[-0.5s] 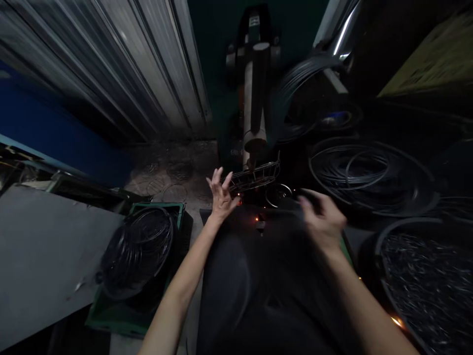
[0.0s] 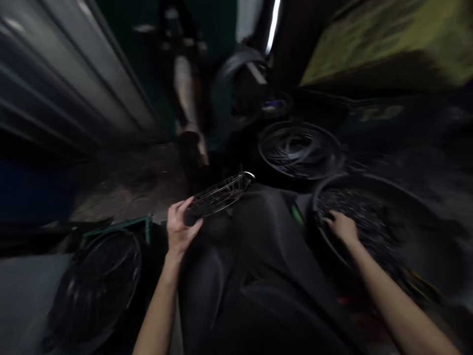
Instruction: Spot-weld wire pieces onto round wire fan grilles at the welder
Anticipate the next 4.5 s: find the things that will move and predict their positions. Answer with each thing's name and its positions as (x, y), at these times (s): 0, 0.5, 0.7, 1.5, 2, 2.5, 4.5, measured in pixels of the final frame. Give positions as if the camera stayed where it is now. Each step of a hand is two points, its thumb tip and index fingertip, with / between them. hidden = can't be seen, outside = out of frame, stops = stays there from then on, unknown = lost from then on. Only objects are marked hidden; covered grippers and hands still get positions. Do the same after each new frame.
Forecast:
wire grille frame: (217, 197) (237, 215) (235, 211) (208, 179) (209, 173) (210, 173) (220, 193)
short wire piece: hidden hidden (262, 225) (208, 184) (208, 181) (209, 180) hidden
left hand: (201, 216)/(193, 199) (220, 235)/(215, 209) (216, 227)/(216, 204) (196, 196)/(200, 179) (197, 191)/(199, 175) (198, 188)/(199, 173) (206, 209)/(199, 190)
right hand: (317, 211)/(328, 218) (331, 213)/(332, 216) (256, 220)/(260, 218) (210, 185)/(211, 186) (209, 182)/(210, 182) (209, 181)/(210, 182) unknown

